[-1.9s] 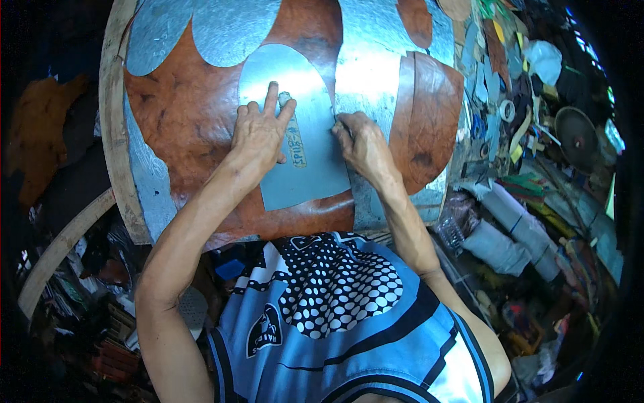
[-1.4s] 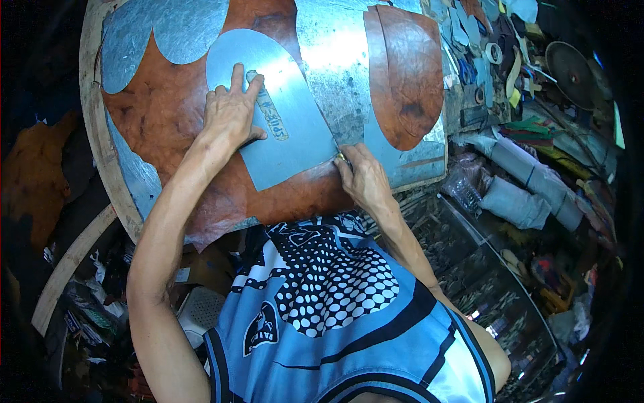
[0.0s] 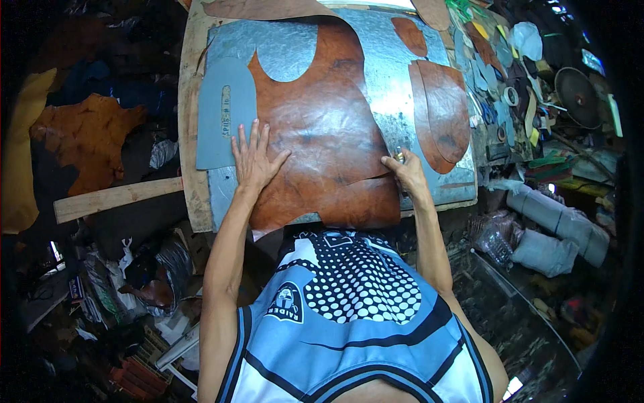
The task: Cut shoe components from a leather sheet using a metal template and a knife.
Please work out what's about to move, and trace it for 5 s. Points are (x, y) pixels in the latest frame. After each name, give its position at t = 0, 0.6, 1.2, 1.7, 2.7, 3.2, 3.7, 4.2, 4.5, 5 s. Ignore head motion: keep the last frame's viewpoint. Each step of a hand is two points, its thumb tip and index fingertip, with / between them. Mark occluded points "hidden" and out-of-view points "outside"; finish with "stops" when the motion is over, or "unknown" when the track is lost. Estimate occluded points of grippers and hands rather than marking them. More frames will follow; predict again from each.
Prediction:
metal-handled knife: (399, 155) (413, 160) (439, 161) (455, 154) (485, 142) stops
white marking pen: hidden hidden hidden hidden hidden (464, 123) (490, 121) (515, 147) (513, 165) (473, 123)
arched brown leather piece: (347, 126) (352, 126) (396, 123) (410, 153) (423, 114) (418, 112) (368, 67) (421, 114) (421, 113) (379, 102)
pair of arched brown leather pieces: (443, 113) (443, 113) (443, 113) (443, 113) (457, 119) (463, 122) (474, 105) (500, 123) (504, 138) (452, 110)
left hand: (286, 153)/(264, 125) (308, 151)/(293, 126) (327, 156)/(322, 132) (392, 135)/(401, 124) (408, 106)/(390, 96) (400, 100)/(388, 94) (350, 64)/(344, 60) (407, 107)/(389, 98) (412, 105)/(392, 98) (364, 87)/(357, 80)
right hand: (384, 159)/(390, 162) (398, 161)/(403, 157) (432, 166)/(437, 158) (483, 156)/(490, 146) (466, 99)/(465, 93) (460, 119)/(463, 118) (484, 114)/(484, 109) (508, 141)/(509, 133) (508, 156)/(509, 149) (468, 121)/(465, 115)

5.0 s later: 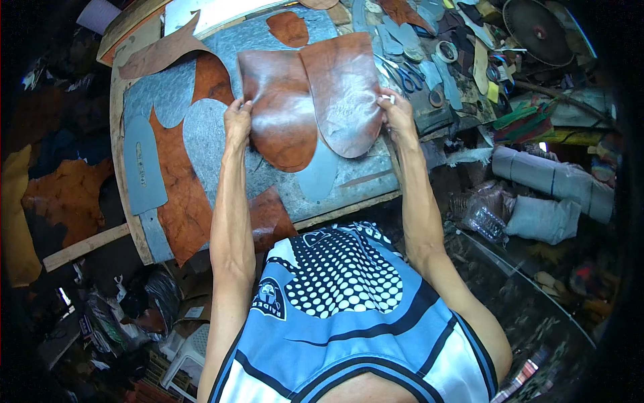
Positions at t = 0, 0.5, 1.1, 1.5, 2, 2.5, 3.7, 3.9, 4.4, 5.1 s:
white marking pen: (388, 98) (384, 71) (355, 113) (358, 112) (322, 130) (295, 130) (295, 137) (301, 135) (403, 157) (357, 125)
arched brown leather piece: (277, 109) (277, 116) (265, 111) (265, 111) (267, 114) (267, 109) (261, 111) (261, 107) (258, 112) (258, 112)
pair of arched brown leather pieces: (344, 93) (340, 95) (331, 97) (331, 97) (331, 97) (331, 97) (331, 97) (331, 97) (331, 97) (331, 88)
left hand: (252, 101)/(248, 96) (249, 118)/(240, 110) (304, 164)/(281, 140) (303, 163)/(287, 142) (282, 154)/(276, 148) (301, 162)/(294, 157) (242, 150)/(250, 148) (247, 146)/(251, 144) (355, 155)/(349, 126) (301, 108)/(311, 113)
right hand: (380, 98)/(377, 91) (385, 82)/(375, 83) (348, 108)/(349, 107) (355, 107)/(351, 107) (316, 127)/(314, 123) (287, 130)/(287, 127) (289, 138)/(288, 137) (295, 135)/(293, 135) (396, 146)/(390, 145) (350, 122)/(349, 120)

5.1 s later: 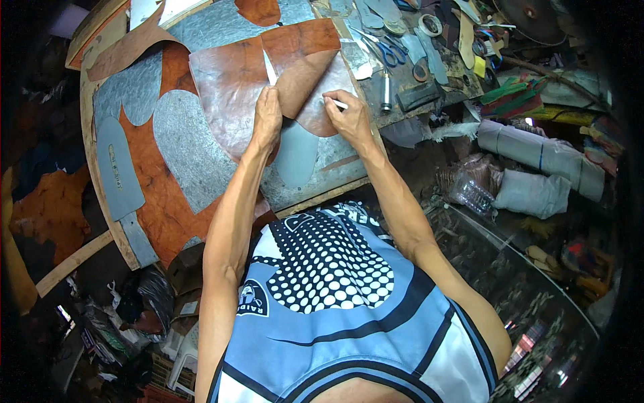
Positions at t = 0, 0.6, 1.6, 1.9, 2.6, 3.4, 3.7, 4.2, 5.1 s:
white marking pen: (337, 103) (341, 101) (346, 61) hidden hidden hidden hidden hidden (273, 89)
arched brown leather piece: (231, 93) (231, 93) (244, 94) (237, 99) (265, 51) (270, 69) (268, 67) (258, 71) (270, 74)
left hand: (277, 89)/(288, 94) (280, 88)/(288, 94) (222, 87)/(216, 75) (222, 86)/(212, 73) (248, 59)/(253, 38) (259, 60)/(263, 42) (247, 70)/(247, 50) (201, 111)/(200, 94) (240, 102)/(234, 100)
right hand: (330, 100)/(328, 99) (339, 93)/(336, 96) (334, 68)/(347, 63) (330, 58)/(333, 55) (331, 59)/(339, 32) (303, 50)/(297, 29) (299, 51)/(303, 34) (307, 52)/(312, 37) (268, 89)/(266, 86)

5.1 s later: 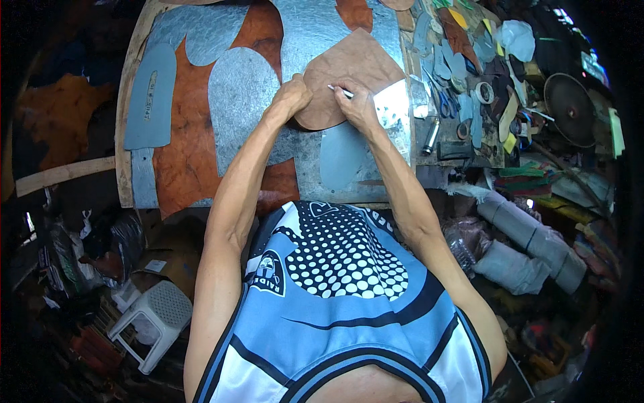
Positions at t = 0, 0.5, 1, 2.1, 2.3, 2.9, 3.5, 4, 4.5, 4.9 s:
white marking pen: (342, 91) (349, 88) (433, 66) (421, 31) (404, 16) (395, 12) (397, 17) (395, 34) (324, 167) (316, 172)
large brown leather sheet: (189, 151) (189, 151) (189, 151) (189, 151) (189, 151) (189, 151) (189, 151) (189, 151) (189, 151) (179, 167)
arched brown leather piece: (347, 77) (349, 71) (369, 66) outside outside outside outside stops
left hand: (305, 88)/(297, 83) (306, 84)/(303, 79) (294, 73)/(313, 61) (316, 74)/(299, 52) (321, 81)/(305, 57) unknown
right hand: (339, 88)/(336, 85) (345, 83)/(343, 84) (422, 64)/(423, 52) (411, 18)/(415, 23) (399, 5)/(403, 8) (388, 3)/(389, 3) (393, 11)/(394, 11) (397, 25)/(396, 23) (315, 165)/(319, 154) (304, 172)/(314, 154)

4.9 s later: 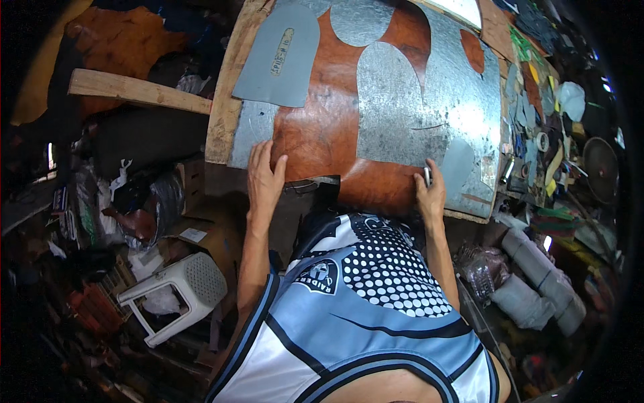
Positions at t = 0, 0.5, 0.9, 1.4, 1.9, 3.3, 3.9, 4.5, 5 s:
arched metal template with label: (279, 56) (279, 56) (281, 56) (276, 55) (314, 55) (400, 343) (392, 348) hidden hidden
white marking pen: (427, 176) (469, 129) (457, 150) (456, 156) (457, 223) (374, 328) (376, 333) (377, 330) (378, 327)
large brown leather sheet: (322, 136) (338, 132) (349, 130) stops
left hand: (282, 156)/(268, 141) (293, 142)/(284, 126) (287, 89)/(247, 71) (241, 82)/(236, 81) (244, 89)/(251, 82) (414, 94)/(435, 116) (433, 107)/(456, 130) unknown
right hand: (417, 174)/(428, 160) (463, 129)/(468, 123) (454, 147)/(460, 142) (452, 149)/(450, 146) (453, 215)/(449, 205) (381, 326)/(377, 329) (374, 341)/(372, 340) (346, 340)/(347, 339) (379, 328)/(379, 325)

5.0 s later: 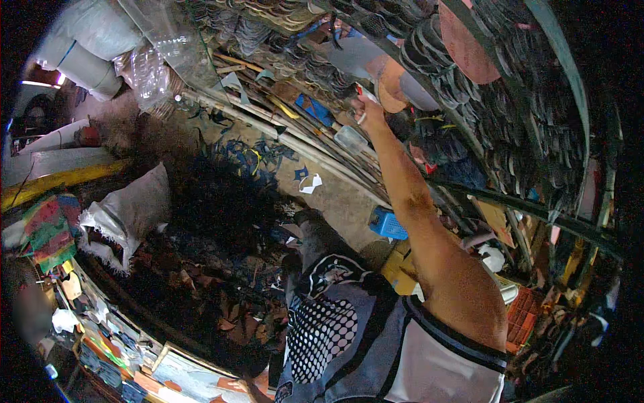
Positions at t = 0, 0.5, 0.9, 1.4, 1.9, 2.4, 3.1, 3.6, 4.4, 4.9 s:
second arched metal template: hidden (346, 55) (295, 86) (209, 154) (167, 288) (162, 357) (167, 345) stops
white marking pen: (366, 95) (331, 79) (297, 130) hidden hidden hidden (136, 327) hidden hidden hidden
large brown leather sheet: (272, 402) (272, 402) (272, 402) (272, 402) (272, 402) (272, 402) (273, 402) (280, 385) outside outside
right hand: (367, 94)/(363, 97) (337, 72)/(336, 74) (286, 125)/(290, 124) (246, 169)/(235, 182) (202, 261)/(197, 267) (139, 335)/(141, 326) (136, 323)/(132, 320) (220, 384)/(212, 377) (249, 376)/(252, 372) (241, 369)/(245, 365)

